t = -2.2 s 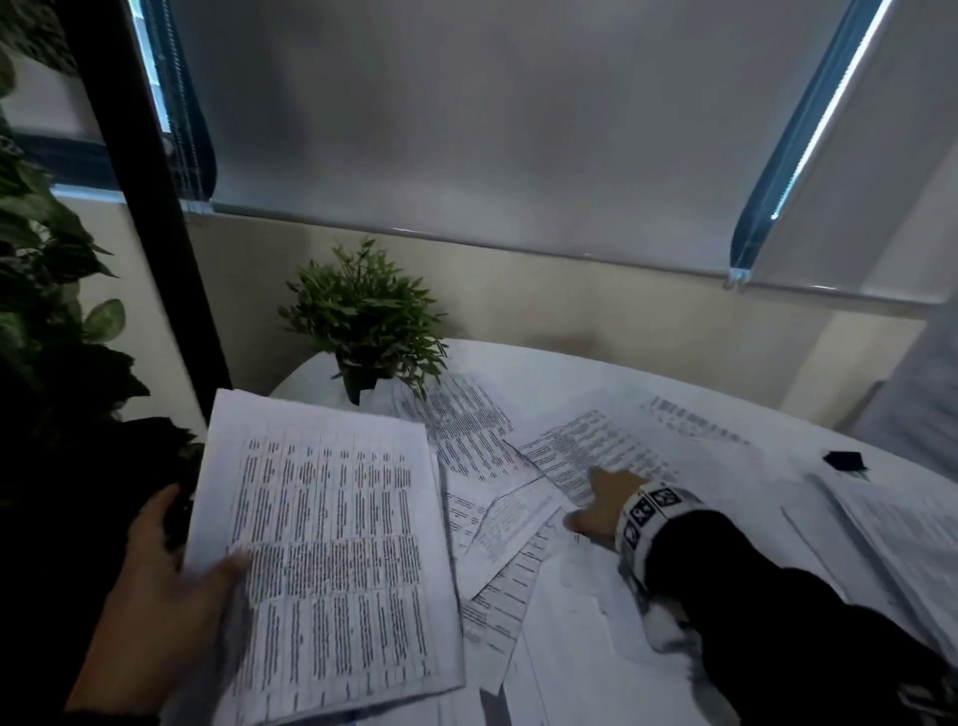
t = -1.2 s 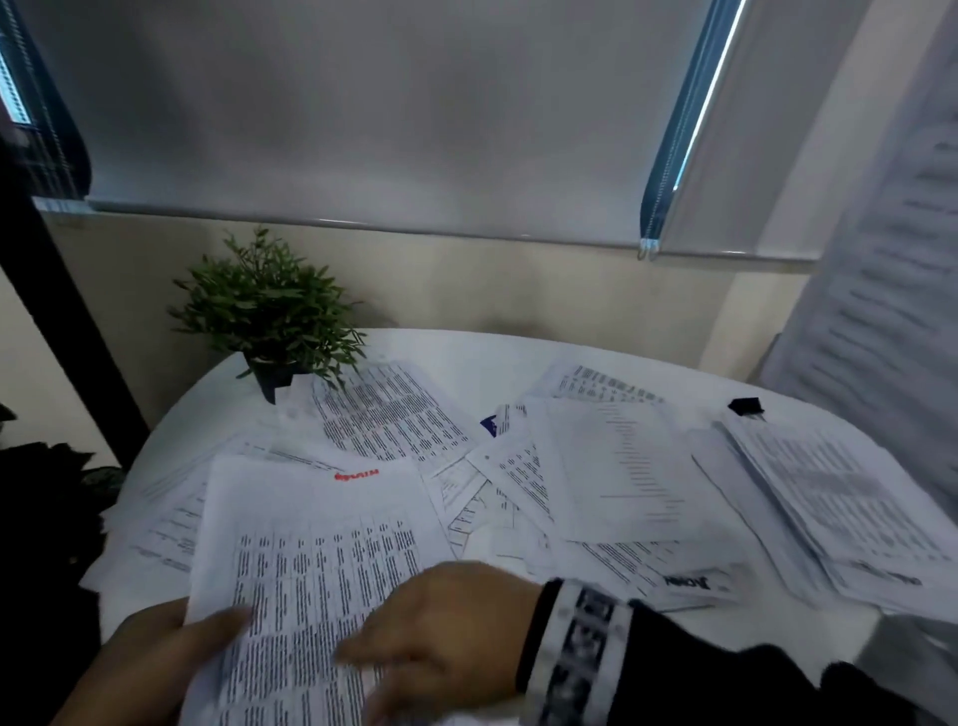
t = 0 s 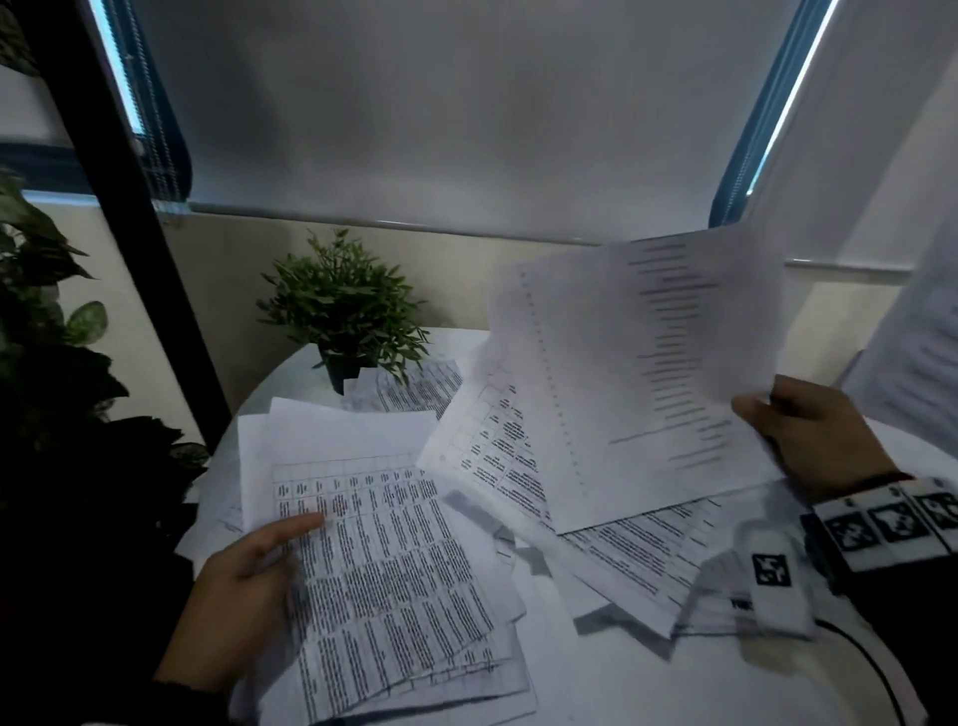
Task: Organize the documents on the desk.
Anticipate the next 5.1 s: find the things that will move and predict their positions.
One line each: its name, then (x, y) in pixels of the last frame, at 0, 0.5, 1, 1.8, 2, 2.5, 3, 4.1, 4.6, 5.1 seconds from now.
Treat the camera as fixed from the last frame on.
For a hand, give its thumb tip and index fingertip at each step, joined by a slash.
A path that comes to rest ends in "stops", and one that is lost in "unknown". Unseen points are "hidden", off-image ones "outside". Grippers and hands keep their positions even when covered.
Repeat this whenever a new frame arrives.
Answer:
stack of papers topped by a list sheet: (382, 569) (463, 509) (439, 562) (494, 515) (505, 498) (462, 494) (457, 490) (437, 489) (435, 479) (640, 502)
left hand: (298, 556)/(334, 533) (363, 528)/(354, 500) (369, 545)/(363, 532) (394, 572)/(390, 531) (390, 585)/(390, 533) (335, 527)/(327, 482) (337, 545)/(288, 455) (346, 479)/(319, 433) (333, 480)/(331, 452) unknown
right hand: (737, 398)/(724, 396) (551, 505)/(554, 471) (655, 468)/(657, 464) (562, 470)/(564, 468) (571, 455)/(578, 455) (545, 547)/(555, 500) (530, 511)/(523, 499) (529, 458)/(554, 413) (525, 533)/(526, 491) unknown

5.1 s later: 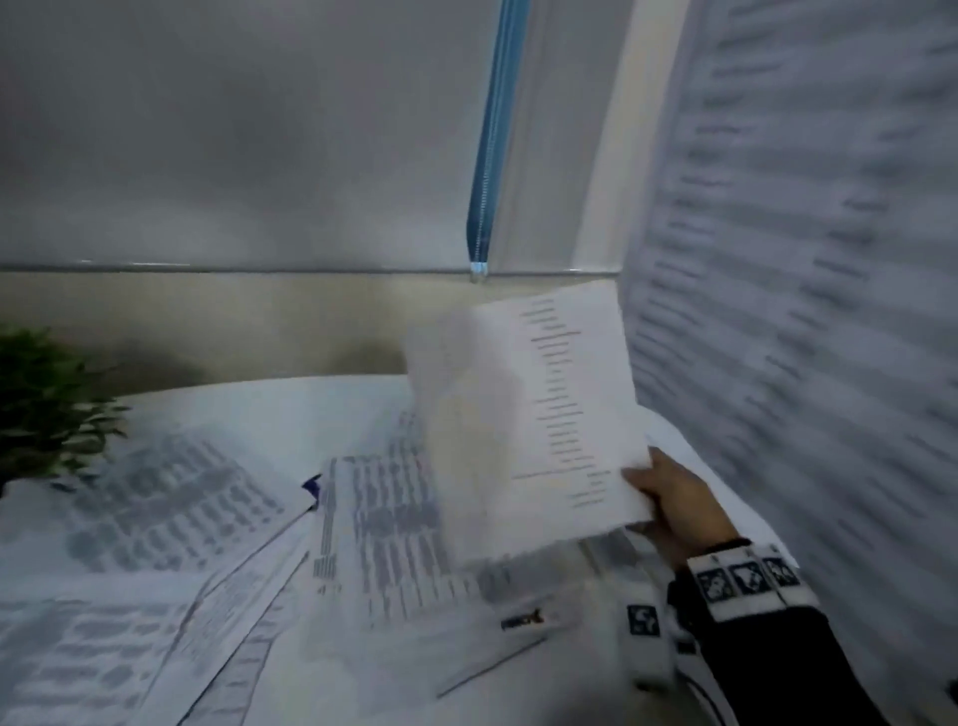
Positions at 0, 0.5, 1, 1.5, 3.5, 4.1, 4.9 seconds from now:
stack of papers topped by a list sheet: (390, 561) (556, 517) (657, 490) (657, 490) hidden hidden hidden
stack of printed table sheets with blue handwriting: (397, 531) (397, 531) (397, 531) (406, 536) outside outside outside

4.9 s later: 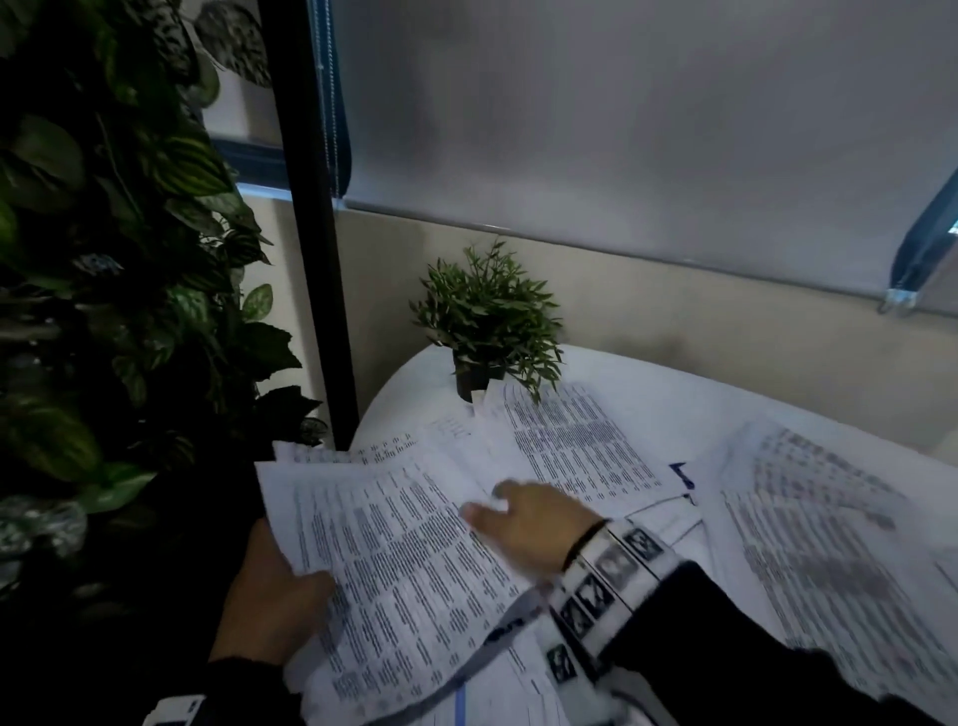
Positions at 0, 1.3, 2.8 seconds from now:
stack of printed table sheets with blue handwriting: (404, 569) (412, 514) (333, 476)
left hand: (337, 575)/(322, 511) (393, 524)/(375, 533) (268, 494)/(249, 463)
right hand: (460, 505)/(499, 491) (346, 618)/(351, 597) (517, 525)/(546, 500)

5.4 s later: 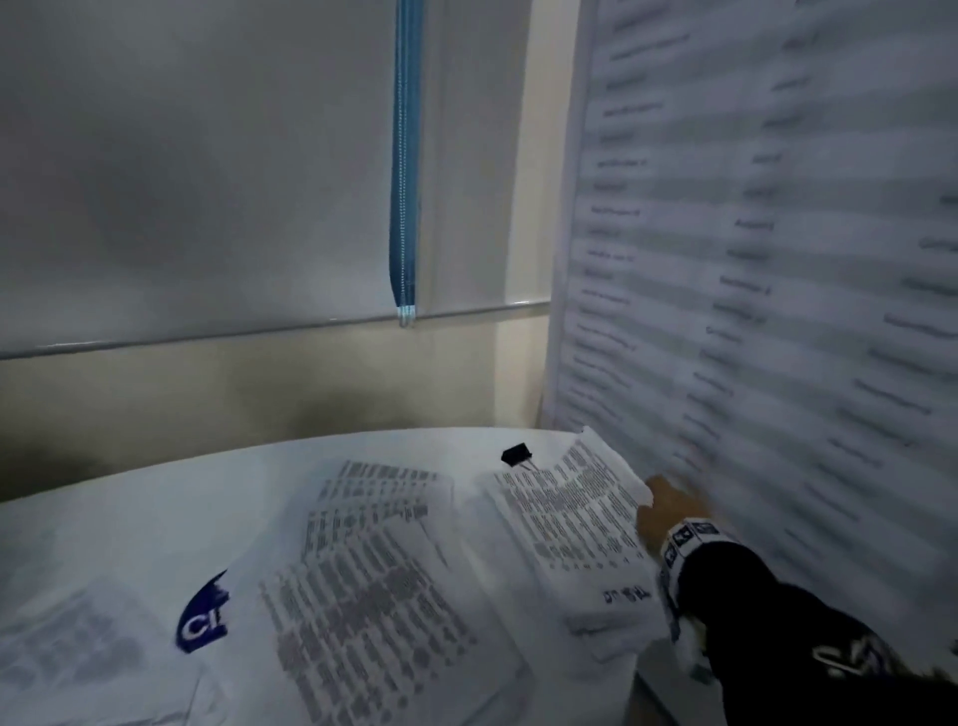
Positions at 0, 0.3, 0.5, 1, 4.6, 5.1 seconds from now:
loose bunch of printed table sheets: (374, 501) (374, 501) (374, 501) (374, 501) hidden outside

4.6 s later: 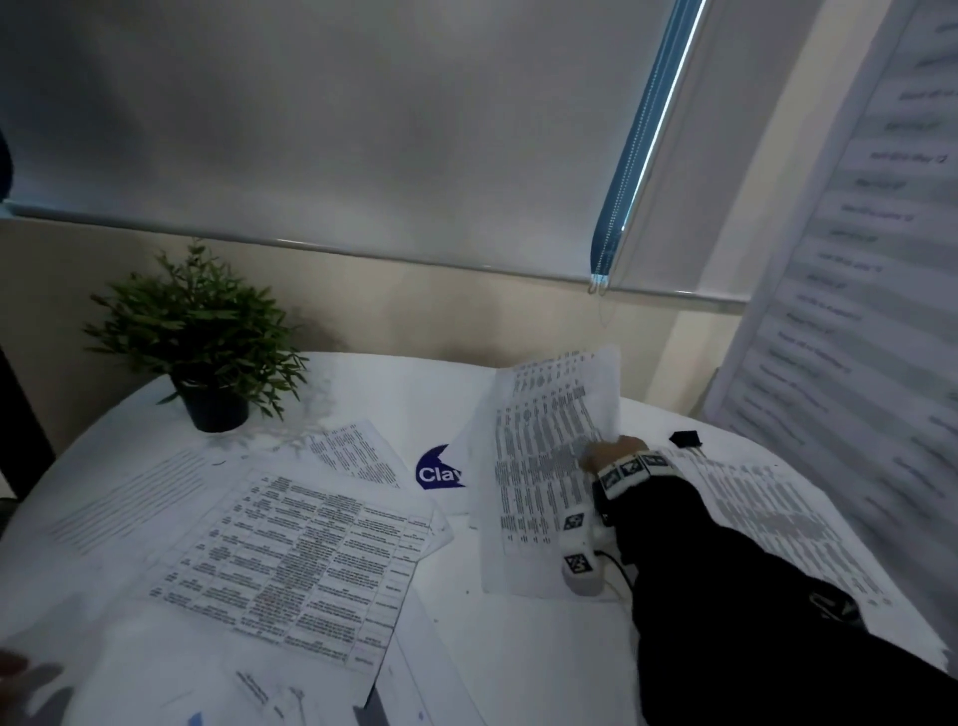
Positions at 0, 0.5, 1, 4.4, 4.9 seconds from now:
loose bunch of printed table sheets: hidden (361, 456) (323, 570) hidden hidden

